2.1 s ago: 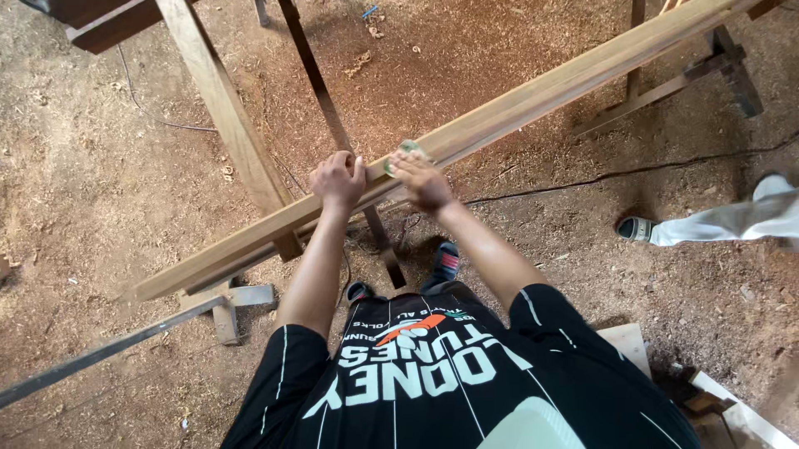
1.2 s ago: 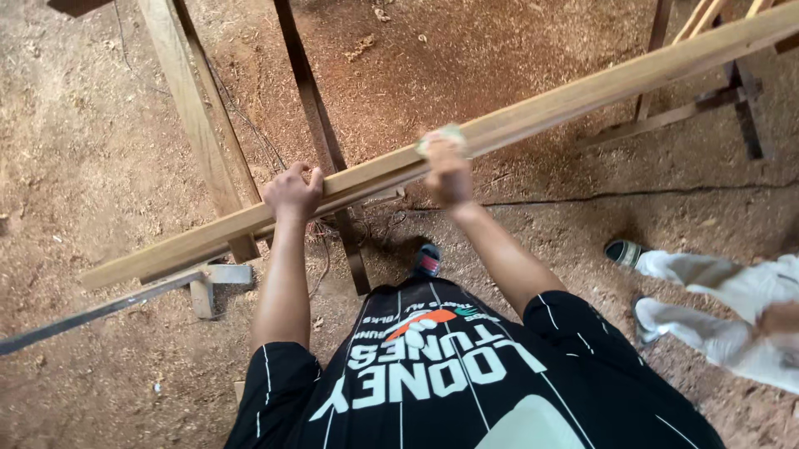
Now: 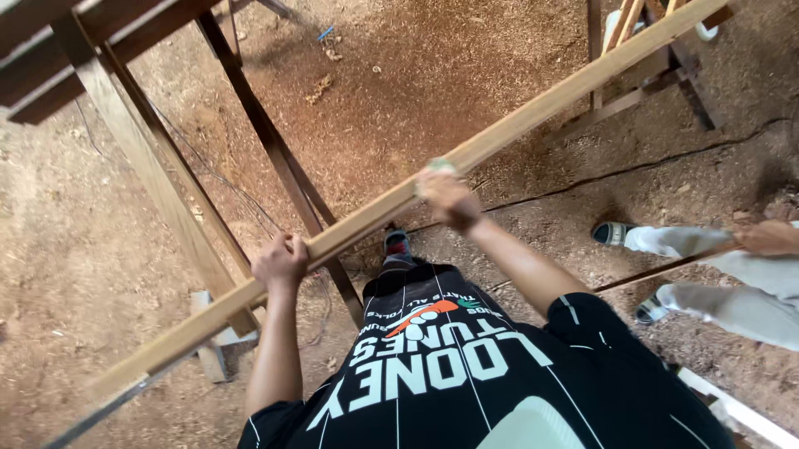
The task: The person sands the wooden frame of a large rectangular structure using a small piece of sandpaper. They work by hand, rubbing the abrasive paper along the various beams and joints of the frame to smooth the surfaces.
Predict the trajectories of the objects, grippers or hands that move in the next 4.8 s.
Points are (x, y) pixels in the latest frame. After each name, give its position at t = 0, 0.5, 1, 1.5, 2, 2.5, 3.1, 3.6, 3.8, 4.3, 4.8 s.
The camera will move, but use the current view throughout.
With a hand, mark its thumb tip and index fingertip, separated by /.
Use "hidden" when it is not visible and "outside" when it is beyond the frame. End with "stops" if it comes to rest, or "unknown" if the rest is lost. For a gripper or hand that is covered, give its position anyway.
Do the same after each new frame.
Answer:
small green and white piece of sandpaper: (437, 172) (459, 162) (503, 130) (551, 108) (592, 82) (617, 68) (628, 59) (636, 51) (604, 67) (655, 41) (717, 6)
left hand: (292, 237)/(290, 242) (394, 196)/(382, 177) (419, 189)/(405, 173) (479, 154)/(467, 130) (500, 139)/(480, 129) (497, 140)/(476, 129) (494, 144)/(474, 135) (519, 130)/(505, 101) (537, 123)/(524, 94) (564, 106)/(552, 74) (625, 81)/(612, 48)
right hand: (427, 175)/(426, 179) (455, 166)/(449, 171) (502, 140)/(492, 152) (546, 112)/(535, 129) (588, 82)/(575, 97) (600, 73)/(594, 89) (604, 72)/(593, 66) (609, 55)/(598, 55) (592, 72)/(581, 74) (651, 58)/(632, 44) (699, 22)/(686, 18)

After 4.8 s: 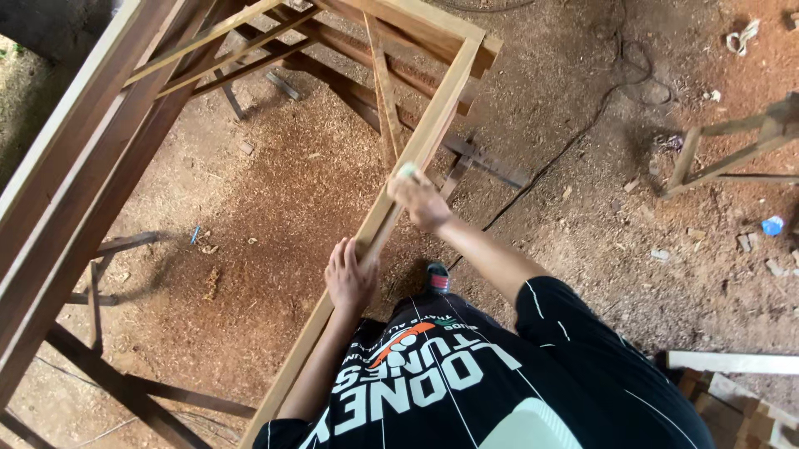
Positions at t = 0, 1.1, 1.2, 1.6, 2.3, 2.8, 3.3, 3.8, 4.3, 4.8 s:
small green and white piece of sandpaper: (404, 175) (396, 162) (389, 181) (398, 168) (404, 175) (432, 111) (447, 89) (435, 102) (416, 141) (433, 99)
left hand: (375, 259)/(350, 238) (376, 261)/(350, 237) (376, 263)/(351, 237) (378, 261)/(352, 234) (378, 246)/(350, 221) (380, 191)/(360, 182) (372, 192)/(350, 188) (372, 192)/(353, 186) (383, 187)/(367, 181) (389, 190)/(373, 181)
right hand: (400, 191)/(387, 196) (386, 185)/(377, 181) (378, 196)/(375, 197) (387, 186)/(387, 188) (420, 177)/(395, 184) (422, 118)/(419, 130) (440, 94)/(437, 108) (439, 116)/(434, 120) (432, 151)/(411, 158) (416, 121)/(425, 135)

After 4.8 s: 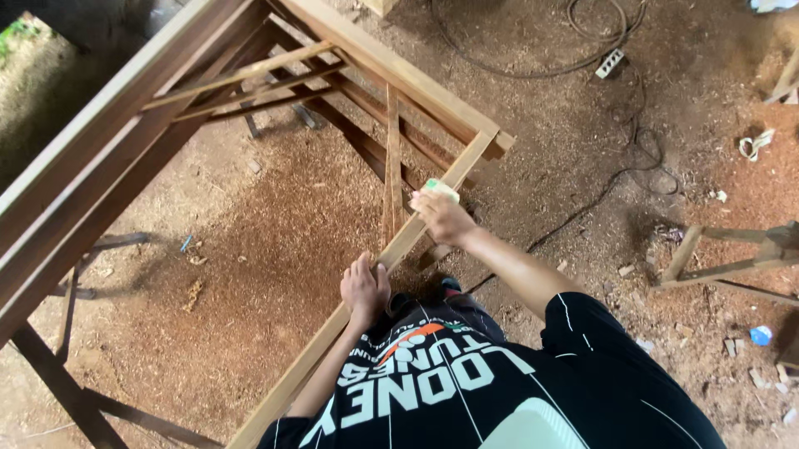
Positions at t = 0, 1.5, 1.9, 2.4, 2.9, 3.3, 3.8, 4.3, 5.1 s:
small green and white piece of sandpaper: (437, 192) (457, 184) (519, 135) (493, 140) (488, 130) (495, 123) (492, 99) (498, 106) (446, 96)
left hand: (380, 266)/(366, 254) (397, 205)/(383, 201) (398, 209)/(391, 211) (398, 209)/(394, 216) (427, 199)/(400, 200) (431, 200)/(412, 199) (448, 147)/(439, 158) stops
right hand: (417, 209)/(424, 224) (448, 197)/(454, 206) (508, 138)/(498, 146) (482, 140)/(490, 157) (480, 139)/(472, 131) (479, 132)/(474, 130) (489, 107)/(481, 111) (491, 110)/(489, 119) (455, 114)/(445, 116)

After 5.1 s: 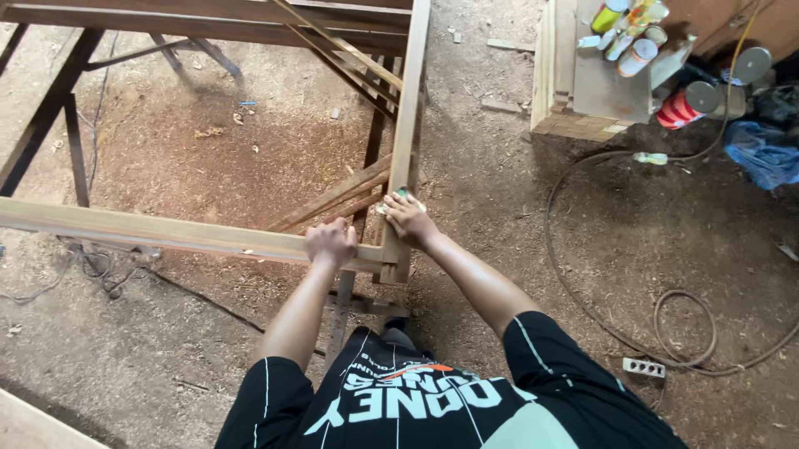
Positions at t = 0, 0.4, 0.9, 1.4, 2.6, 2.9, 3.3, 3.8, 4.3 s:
small green and white piece of sandpaper: (401, 202) (396, 194) (399, 175) (402, 169) (405, 132) (417, 151) (410, 140) (409, 108) (411, 90)
left hand: (351, 229)/(341, 233) (351, 232)/(343, 239) (352, 227)/(344, 234) (351, 226)/(345, 232) (411, 204)/(382, 182) (408, 206)/(381, 189) (409, 214)/(381, 191) (408, 206)/(382, 188) (407, 209)/(381, 198)
right hand: (388, 219)/(385, 213) (389, 210)/(381, 209) (389, 190)/(387, 193) (401, 191)/(390, 184) (402, 163)/(392, 157) (423, 178)/(414, 179) (417, 159)/(405, 155) (412, 131)/(402, 130) (417, 113)/(404, 113)

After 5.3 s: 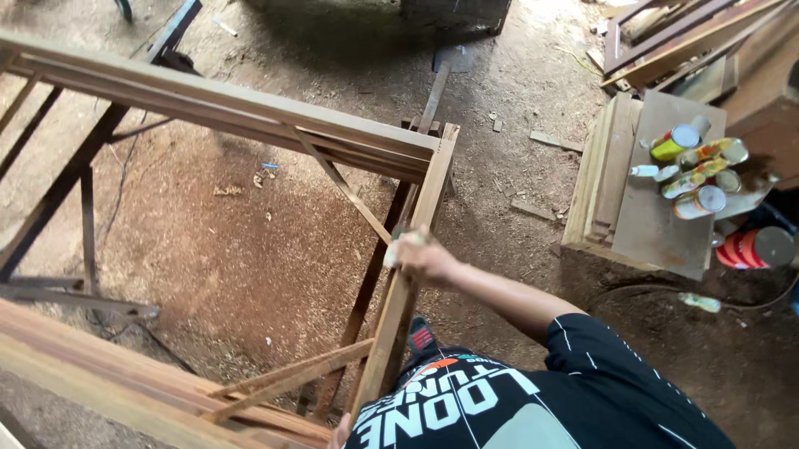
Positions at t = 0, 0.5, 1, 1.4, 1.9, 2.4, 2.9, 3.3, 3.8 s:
small green and white piece of sandpaper: (404, 246) (412, 217) (423, 191) (442, 177) (438, 167) (438, 153) (443, 146) (429, 141) (414, 134)
left hand: (363, 420)/(344, 400) (350, 402)/(326, 391) (408, 278)/(381, 265) (428, 222)/(407, 211) (414, 220)/(406, 222) (418, 217)/(415, 224) (421, 215)/(415, 222) stops
right hand: (405, 270)/(397, 270) (412, 242)/(401, 235) (425, 215)/(413, 210) (448, 197)/(437, 199) (450, 185)/(436, 187) (442, 170)/(430, 166) (446, 161)/(434, 154) (432, 155)/(424, 149) (419, 144)/(411, 140)

